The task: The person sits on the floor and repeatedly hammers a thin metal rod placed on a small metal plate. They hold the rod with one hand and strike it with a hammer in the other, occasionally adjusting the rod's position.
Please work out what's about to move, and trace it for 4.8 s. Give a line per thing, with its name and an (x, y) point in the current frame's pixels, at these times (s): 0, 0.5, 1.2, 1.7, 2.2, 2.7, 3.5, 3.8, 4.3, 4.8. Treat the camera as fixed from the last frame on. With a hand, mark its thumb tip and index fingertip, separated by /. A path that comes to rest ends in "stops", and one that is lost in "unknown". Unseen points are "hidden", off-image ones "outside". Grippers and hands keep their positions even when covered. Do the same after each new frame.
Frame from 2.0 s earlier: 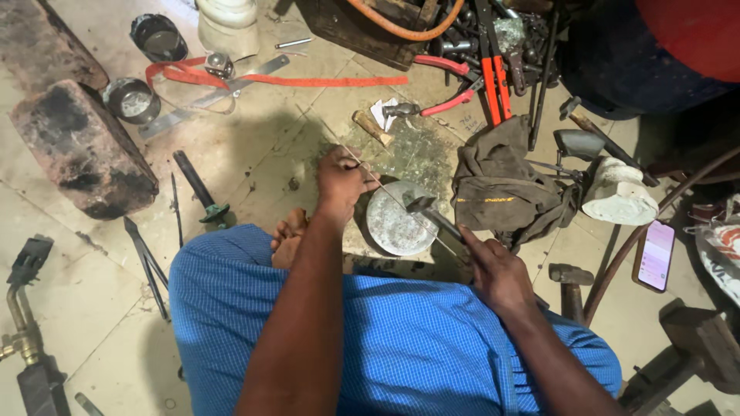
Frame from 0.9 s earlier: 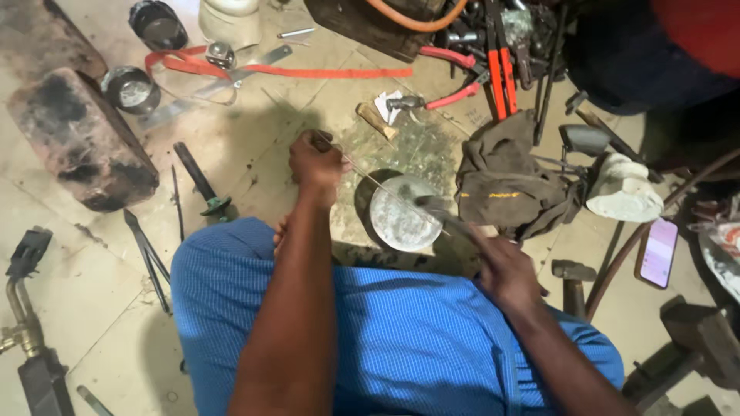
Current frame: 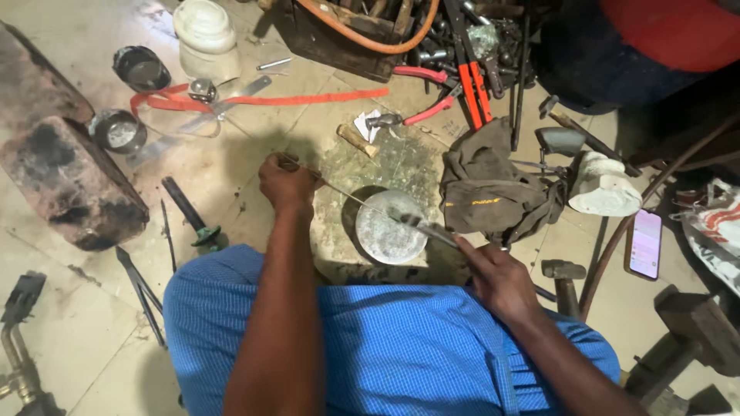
thin metal rod: (342, 192) (337, 187) (335, 184) (333, 187) (342, 173) (437, 226) (365, 222) stops
small dark-handled hammer: (442, 236) (451, 236) (458, 239) (463, 238) (523, 227) (542, 232) (472, 224) (473, 223) (477, 221) (462, 230)
left hand: (308, 166)/(298, 156) (302, 158)/(292, 151) (292, 158)/(283, 148) (286, 158)/(278, 150) (318, 122)/(311, 106) (429, 219)/(424, 222) (279, 206)/(278, 198) (289, 190)/(296, 188) (299, 191)/(294, 192) (297, 189)/(296, 184)
right hand: (476, 268)/(460, 233) (482, 267)/(467, 232) (486, 270)/(476, 238) (486, 265)/(476, 235) (528, 247)/(534, 225) (543, 255)/(552, 236) (466, 250)/(476, 237) (464, 251)/(472, 242) (465, 252)/(473, 238) (459, 262)/(464, 248)

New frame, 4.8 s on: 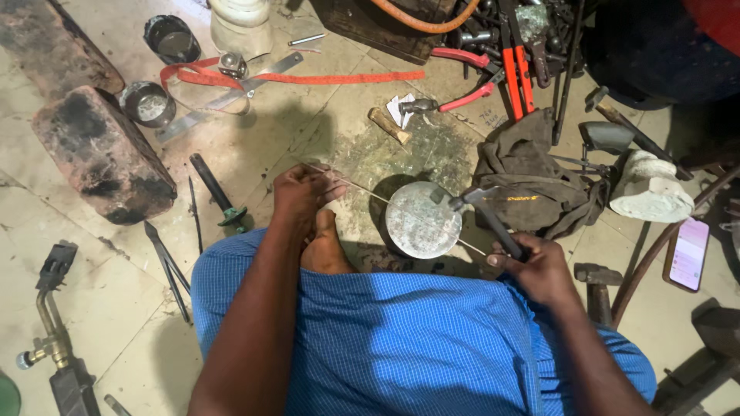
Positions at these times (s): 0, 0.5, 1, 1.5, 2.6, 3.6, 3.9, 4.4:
thin metal rod: (399, 209) (392, 197) (383, 193) (381, 191) (378, 190) (368, 183) (367, 184) (374, 184)
small dark-handled hammer: (497, 226) (505, 220) (465, 226) (451, 229) (466, 226) (465, 228) (472, 228) (496, 215)
left hand: (328, 174)/(327, 169) (340, 166)/(340, 168) (343, 169)/(341, 170) (345, 173)/(343, 175) (336, 166)/(335, 168) (320, 167)/(318, 168) (311, 164)/(309, 162) (303, 161)/(301, 163)
right hand: (492, 260)/(498, 245) (498, 252)/(513, 232) (484, 254)/(480, 223) (481, 262)/(463, 227) (484, 256)/(475, 226) (484, 255)/(479, 229) (486, 251)/(482, 224) (496, 238)/(508, 217)

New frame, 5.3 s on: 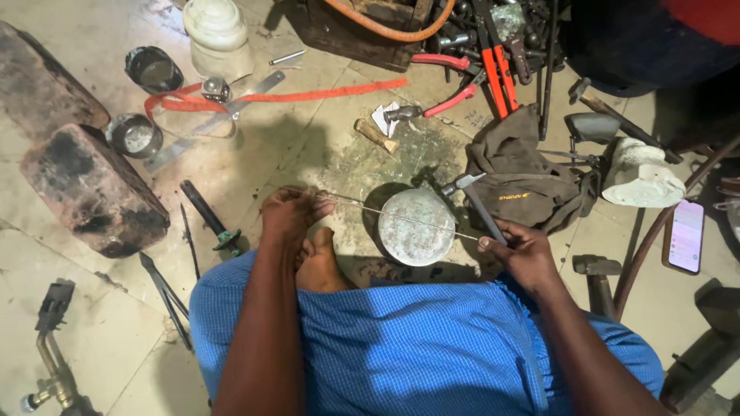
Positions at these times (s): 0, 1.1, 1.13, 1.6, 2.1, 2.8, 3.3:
small dark-handled hammer: (483, 213) (455, 223) (454, 223) (454, 225) (463, 229) (502, 208) (464, 229)
left hand: (309, 187)/(309, 191) (335, 183)/(334, 189) (335, 183)/(335, 189) (337, 183)/(333, 188) (334, 182)/(332, 187) (325, 178)/(324, 182) (331, 179)/(327, 169)
right hand: (484, 243)/(484, 223) (472, 250)/(467, 221) (472, 250)/(467, 222) (475, 253)/(462, 221) (480, 254)/(477, 227) (495, 235)/(507, 217) (466, 262)/(471, 243)

